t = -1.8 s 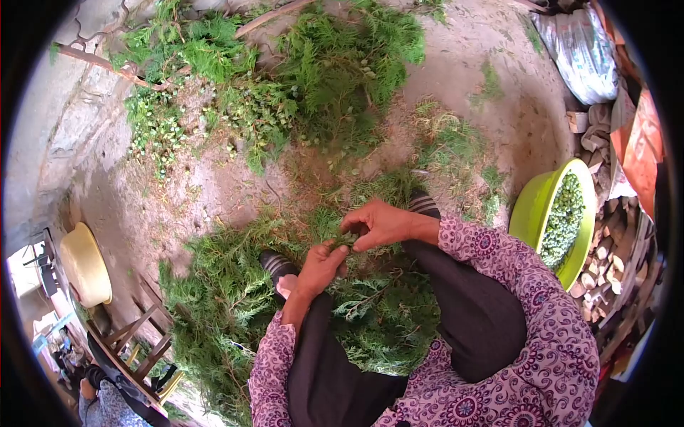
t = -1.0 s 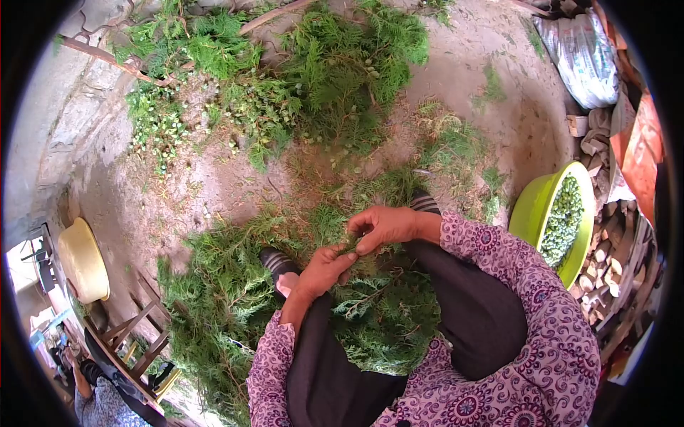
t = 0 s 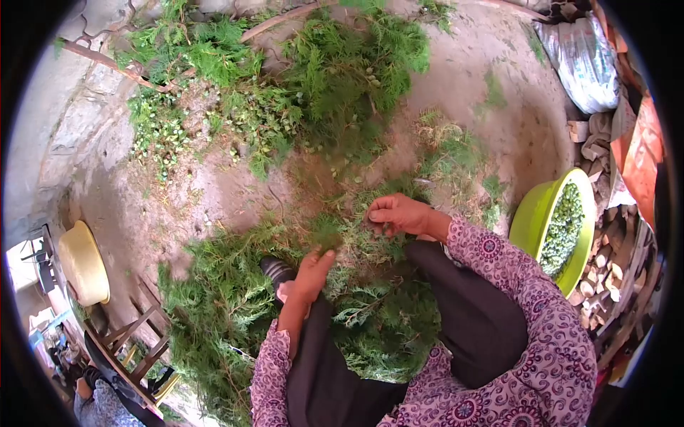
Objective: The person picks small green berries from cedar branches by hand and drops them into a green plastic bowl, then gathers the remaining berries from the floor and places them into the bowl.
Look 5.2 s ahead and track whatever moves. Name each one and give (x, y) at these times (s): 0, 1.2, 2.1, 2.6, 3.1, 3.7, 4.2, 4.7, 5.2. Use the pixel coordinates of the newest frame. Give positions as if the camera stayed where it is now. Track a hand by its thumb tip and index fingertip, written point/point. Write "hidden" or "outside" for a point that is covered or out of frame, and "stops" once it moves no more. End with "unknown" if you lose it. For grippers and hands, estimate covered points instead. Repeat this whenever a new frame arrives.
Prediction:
small cedar sprig with berries: hidden (374, 177) (333, 227) (327, 233) (328, 238) (338, 247) (342, 253) (344, 256) hidden
left hand: (331, 251)/(334, 243) (310, 270)/(305, 266) (323, 245)/(323, 236) (327, 242)/(324, 227) (324, 244)/(324, 240) (337, 254)/(338, 253) (338, 257)/(339, 258) (344, 262)/(346, 263) (323, 283)/(321, 278)
right hand: (373, 216)/(368, 218) (371, 165)/(366, 168) (339, 221)/(342, 223) (333, 233)/(337, 238) (333, 228)/(335, 233) (344, 244)/(341, 242) (346, 237)/(345, 237) (346, 257)/(350, 258) (479, 176)/(481, 176)

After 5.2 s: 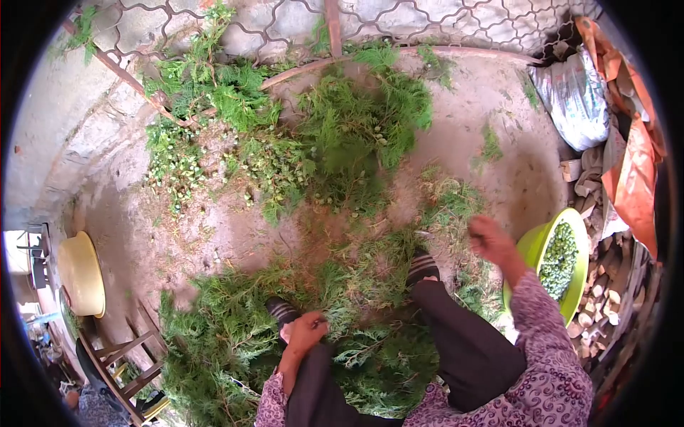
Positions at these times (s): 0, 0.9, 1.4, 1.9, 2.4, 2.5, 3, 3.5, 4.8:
large leafy cedar branch: (395, 112) (395, 112) (395, 112) (407, 117) (397, 215) (394, 227) (394, 227) (394, 227) hidden
forked cedar branch with thin brown stem: hidden hidden hidden hidden (354, 195) (354, 195) (354, 195) (332, 187) outside
left hand: (326, 324)/(325, 320) (319, 317)/(319, 314) (320, 317)/(319, 314) (321, 318)/(320, 315) (321, 317)/(320, 315) (320, 317)/(320, 315) (321, 317)/(320, 314) (320, 317)/(319, 316) outside
right hand: (473, 227)/(475, 227) (369, 170)/(370, 136) (369, 185)/(371, 169) (386, 162)/(390, 149) (367, 285)/(360, 273) (367, 302)/(359, 291) (376, 206)/(373, 207) (353, 177)/(353, 184) outside

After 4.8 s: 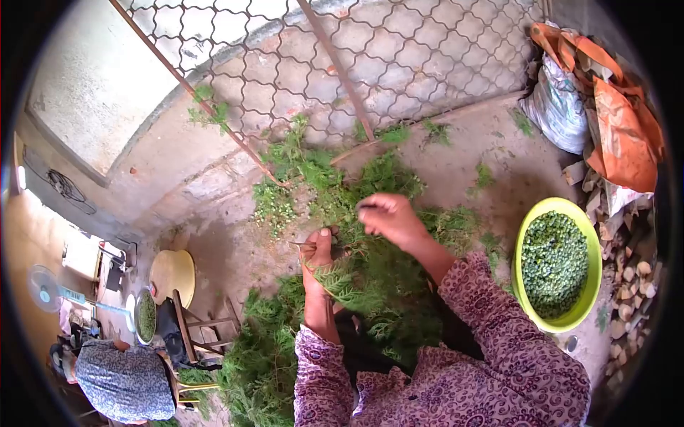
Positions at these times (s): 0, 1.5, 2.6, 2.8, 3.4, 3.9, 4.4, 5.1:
forked cedar branch with thin brown stem: (363, 272) (376, 261) (362, 262) (364, 261) (368, 261) (362, 271) (360, 275) (346, 253)
left hand: (322, 230)/(335, 231) (359, 229)/(368, 235) (345, 231)/(357, 236) (345, 229)/(356, 234) (343, 232)/(353, 236) (340, 226)/(352, 228) (344, 229)/(358, 234) (293, 226)/(307, 226)
right hand: (361, 215)/(359, 212) (381, 200)/(378, 207) (373, 228)/(377, 214) (370, 225)/(375, 211) (408, 173)/(402, 172) (356, 243)/(356, 233) (361, 235)/(364, 235) (373, 233)/(372, 227)

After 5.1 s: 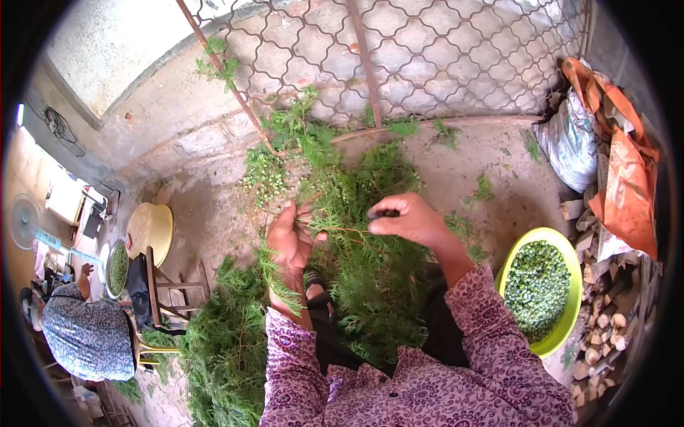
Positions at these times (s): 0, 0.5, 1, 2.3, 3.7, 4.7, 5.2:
forked cedar branch with thin brown stem: (340, 243) (336, 244) (343, 194) (332, 202) (333, 222) (317, 244) (323, 224)
left hand: (286, 202)/(301, 204) (278, 200)/(292, 204) (358, 213)/(354, 211) (338, 203)/(343, 204) (300, 201)/(308, 207) (275, 206)/(292, 215) (300, 202)/(315, 209)
right hand: (373, 227)/(372, 219) (368, 250)/(372, 242) (370, 213)/(380, 212) (357, 213)/(358, 208) (392, 186)/(384, 186) (346, 229)/(345, 233) (336, 241)/(329, 235)

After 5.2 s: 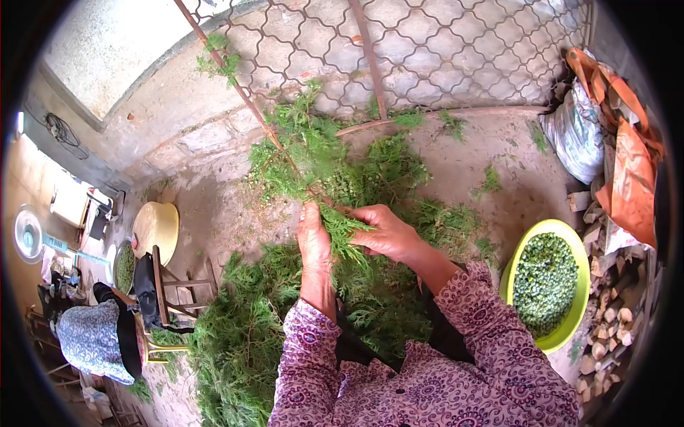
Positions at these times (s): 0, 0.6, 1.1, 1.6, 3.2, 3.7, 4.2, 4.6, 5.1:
forked cedar branch with thin brown stem: (331, 219) (311, 250) (303, 226) (329, 207) hidden hidden hidden hidden hidden
handful of green cedar berries: hidden (365, 225) hidden hidden (374, 202) hidden hidden hidden hidden
left hand: (307, 197)/(322, 204) (280, 200)/(291, 220) (261, 207)/(285, 209) (299, 198)/(299, 203) (332, 226)/(327, 216) (317, 223)/(313, 217) (339, 206)/(335, 201) (316, 206)/(314, 203) (319, 210)/(318, 209)
right hand: (345, 236)/(338, 230) (361, 216)/(357, 216) (342, 262)/(349, 250) (374, 200)/(371, 202) (369, 192)/(368, 189) (565, 251)/(568, 258) (450, 237)/(455, 235) (392, 251)/(394, 244) (400, 236)/(402, 234)

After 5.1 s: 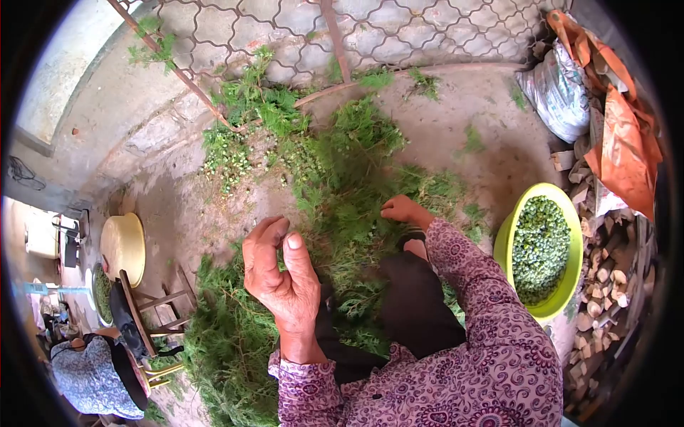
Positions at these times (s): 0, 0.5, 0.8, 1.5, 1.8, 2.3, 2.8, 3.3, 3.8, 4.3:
cedar branch with pale berry clusters: (376, 211) (376, 211) (359, 220) (404, 201) (415, 211) (402, 207) (390, 201) (392, 194) (385, 200) (376, 196)
left hand: (291, 231)/(288, 226) (293, 241)/(284, 235) (282, 237)/(279, 231) (308, 231)/(308, 230) (317, 226)/(320, 227) (391, 239)/(394, 207) (372, 199)/(374, 210) (381, 206)/(380, 226) (379, 213)/(375, 232) (372, 215)/(370, 233)
right hand: (384, 216)/(385, 212) (383, 211)/(383, 204) (366, 230)/(367, 218) (442, 154)/(442, 164) (476, 133)/(476, 164) (462, 142)/(429, 155) (458, 148)/(453, 140) (403, 197)/(394, 176) (397, 214)/(392, 198) (395, 187)/(395, 178)

